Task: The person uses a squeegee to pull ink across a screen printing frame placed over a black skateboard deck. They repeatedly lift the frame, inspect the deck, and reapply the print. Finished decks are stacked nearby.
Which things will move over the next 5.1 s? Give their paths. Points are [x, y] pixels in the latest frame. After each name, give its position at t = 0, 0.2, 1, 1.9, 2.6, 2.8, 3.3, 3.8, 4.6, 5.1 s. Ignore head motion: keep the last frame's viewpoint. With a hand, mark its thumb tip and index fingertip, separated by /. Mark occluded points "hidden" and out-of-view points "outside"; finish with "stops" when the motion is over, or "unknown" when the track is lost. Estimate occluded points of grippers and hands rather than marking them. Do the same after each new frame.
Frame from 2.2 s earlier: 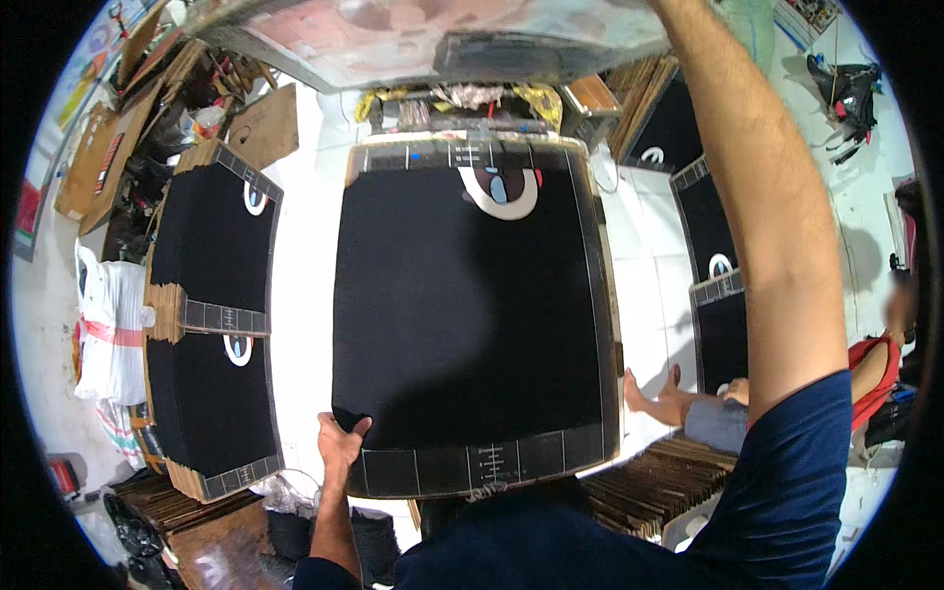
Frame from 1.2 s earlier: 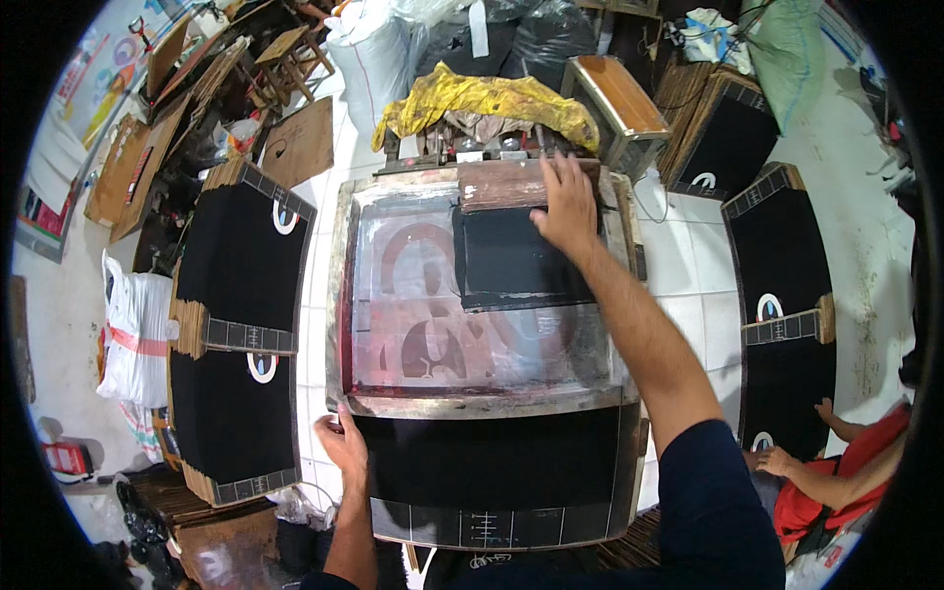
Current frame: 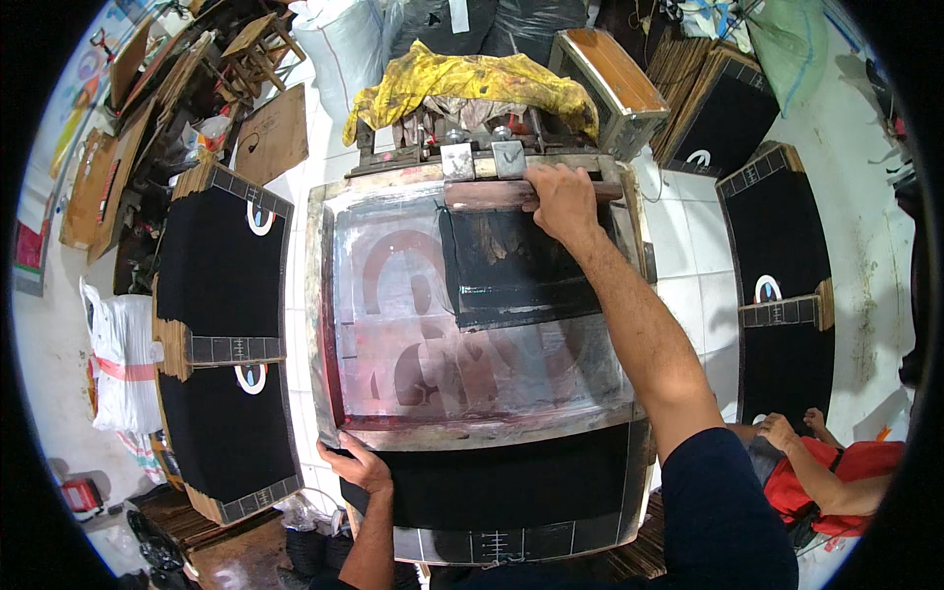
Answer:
wooden screen printing frame: [475, 305] [476, 301] [478, 300] [487, 322] [453, 96] [455, 74] [448, 64] [409, 66] [405, 114] [415, 46]
wooden squeegee: [531, 193] [541, 257] [557, 291] [608, 268] stops
board with black printed fabric: hidden hidden hidden hidden [438, 505] [435, 511] [374, 429] [185, 532] [486, 408] [490, 394]
left hand: [341, 436]/[315, 441] [342, 433]/[317, 438] [373, 446]/[297, 426] [367, 456]/[274, 422] [432, 522]/[433, 520] [430, 528]/[422, 517] [381, 530]/[377, 528] unknown
right hand: [537, 204]/[533, 185] [548, 268]/[543, 246] [561, 282]/[550, 260] [552, 427]/[573, 393] outside/[726, 16] outside outside outside outside unknown

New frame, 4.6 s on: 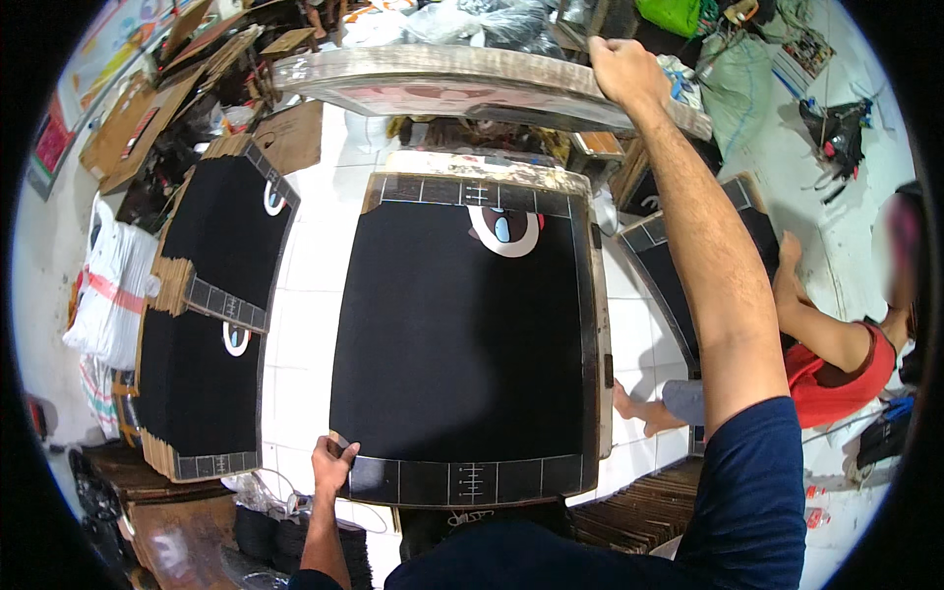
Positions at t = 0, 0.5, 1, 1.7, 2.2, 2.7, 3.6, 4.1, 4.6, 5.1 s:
wooden screen printing frame: [479, 88] [493, 62] [480, 67] [498, 197] [465, 260] [469, 256] [465, 262] [465, 263] [464, 263] [470, 254]
wooden squeegee: [556, 119] [556, 119] [556, 119] [556, 119] [512, 165] [524, 216] [520, 203] [523, 205] [525, 228] [528, 220]
board with black printed fabric: [469, 332] [474, 316] [473, 316] [495, 330] stops
left hand: [355, 445]/[336, 448] [358, 430]/[334, 432] [356, 423]/[325, 414] [315, 269]/[343, 255] [338, 335]/[315, 343] [345, 334]/[321, 340] [344, 338]/[318, 342] [343, 338]/[319, 342] [346, 338]/[317, 342] [377, 346]/[316, 320]
right hand: [599, 42]/[605, 49] [593, 0]/[614, 21] outside [557, 225]/[564, 210] [512, 181]/[511, 146] [521, 235]/[522, 218] [522, 214]/[520, 202] [521, 217]/[520, 202] [527, 239]/[523, 226] [529, 232]/[528, 216]

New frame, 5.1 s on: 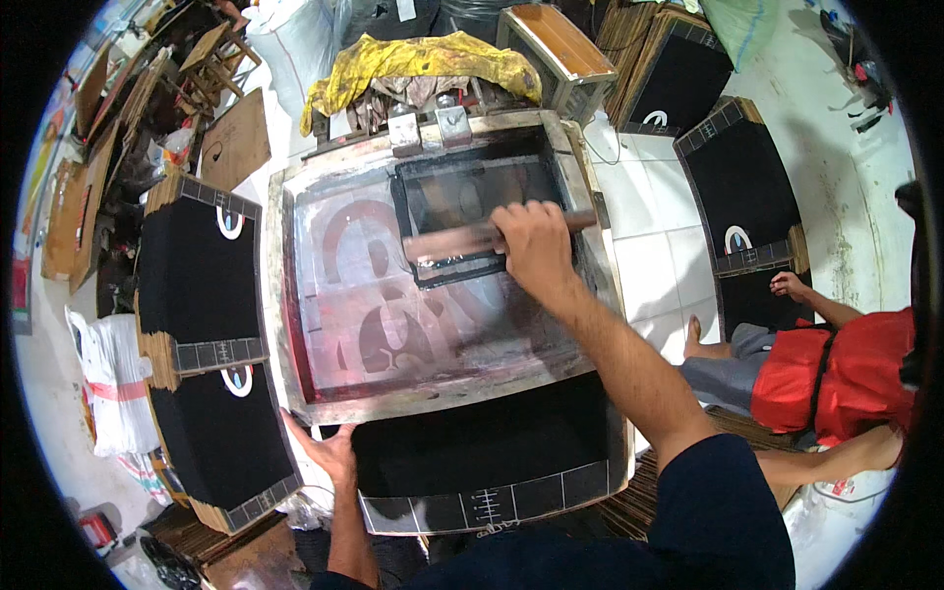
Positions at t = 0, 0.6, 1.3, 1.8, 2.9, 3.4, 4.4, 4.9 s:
wooden screen printing frame: [440, 268] [437, 278] [405, 240] [335, 68] [336, 41] [337, 58] [326, 36] [329, 29]
wooden squeegee: [500, 236] [476, 167] [455, 85] stops
board with black printed fabric: hidden hidden hidden [425, 500] [173, 500] [294, 419] [460, 350] [462, 350]
left hand: [356, 416]/[285, 406] [360, 423]/[286, 407] [272, 403]/[199, 392] [421, 495]/[423, 493] unknown
right hand: [506, 241]/[500, 222] [481, 177]/[477, 156] [535, 293]/[563, 256] outside outside outside unknown

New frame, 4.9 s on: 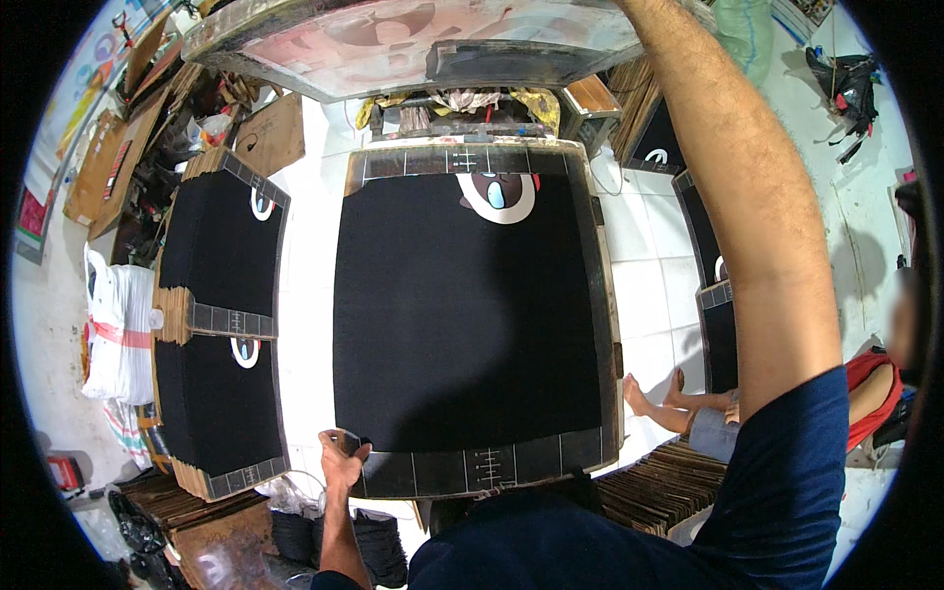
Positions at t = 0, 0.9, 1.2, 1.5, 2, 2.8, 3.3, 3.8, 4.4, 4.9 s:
wooden screen printing frame: [435, 44] [436, 37] [450, 27] [468, 14] [456, 7] [487, 135] [465, 239] stops
wooden squeegee: [510, 87] [510, 87] [510, 87] [510, 87] [510, 87] [510, 87] [496, 146] [499, 151] [501, 159] [515, 228]
board with black printed fabric: [475, 313] [473, 307] [472, 303] [474, 295] [477, 335] [482, 409] stops
left hand: [368, 447]/[336, 436] [372, 444]/[339, 432] [406, 324]/[367, 289] [503, 180]/[481, 156] unknown
right hand: outside outside outside outside outside [552, 82]/[561, 85] [498, 166]/[504, 125] [498, 160]/[500, 143] [508, 175]/[504, 161] [526, 246]/[516, 230]

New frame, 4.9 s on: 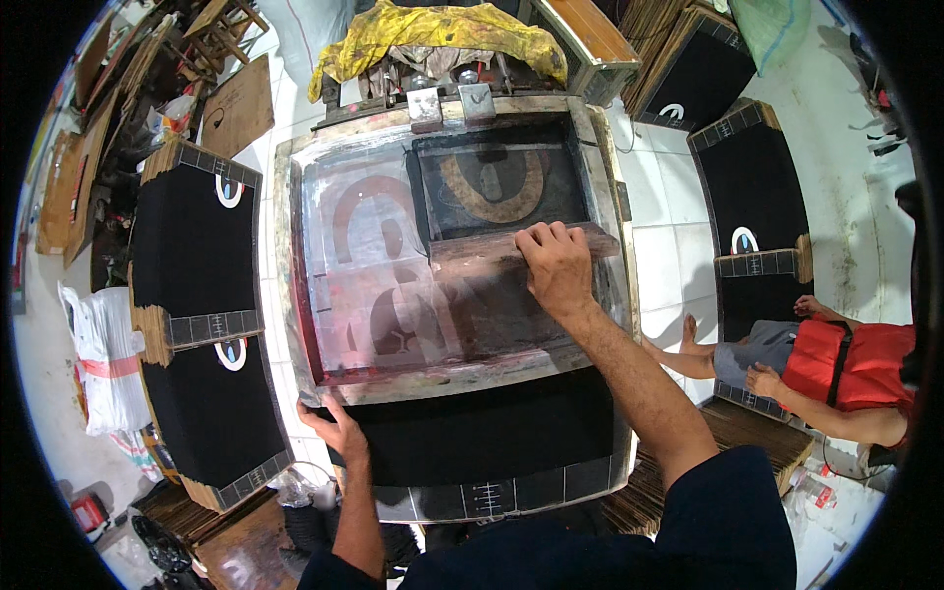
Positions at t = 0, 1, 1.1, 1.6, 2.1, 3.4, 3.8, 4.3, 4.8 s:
wooden screen printing frame: [450, 254] [447, 256] [447, 252] [462, 266] [317, 39] [408, 9] outside outside outside
wooden squeegee: [524, 251] [498, 126] [496, 117] [511, 110] hidden hidden hidden hidden hidden
board with black printed fabric: hidden hidden hidden hidden hidden hidden [424, 475] [376, 380] [422, 469]
left hand: [336, 396]/[291, 396] [364, 408]/[283, 392] [366, 408]/[282, 393] [315, 422]/[213, 408] [499, 370]/[468, 328] [355, 474]/[360, 477] [420, 485]/[421, 478] [398, 485]/[398, 481] [433, 488]/[423, 477]
right hand: [536, 258]/[523, 239] [504, 139]/[498, 108] [498, 123]/[491, 87] [581, 348]/[591, 311] [750, 14]/outside unknown

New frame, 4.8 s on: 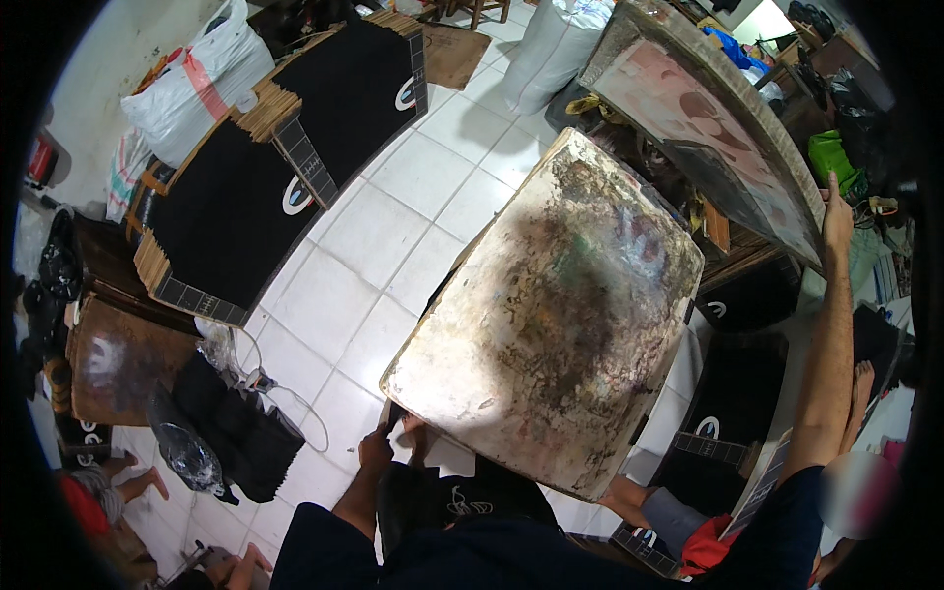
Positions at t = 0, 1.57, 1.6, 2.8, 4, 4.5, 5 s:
wooden screen printing frame: [708, 133] [704, 136] [704, 136] [709, 137] [721, 131] [754, 146] [770, 140]
board with black printed fabric: [392, 413] [323, 299] [297, 290] [552, 323] [553, 310] [576, 308] [567, 303]
left hand: [389, 436]/[385, 421] [207, 345]/[204, 349] [176, 355]/[173, 359] [395, 366]/[372, 354] [398, 353]/[366, 330] [626, 237]/[622, 199] [647, 245]/[637, 211]
right hand: [830, 173]/[820, 192] [828, 175]/[825, 170] [827, 174]/[824, 166] [820, 178]/[811, 198] [825, 150]/[823, 176] [825, 146]/[821, 157] [839, 132]/[831, 144]

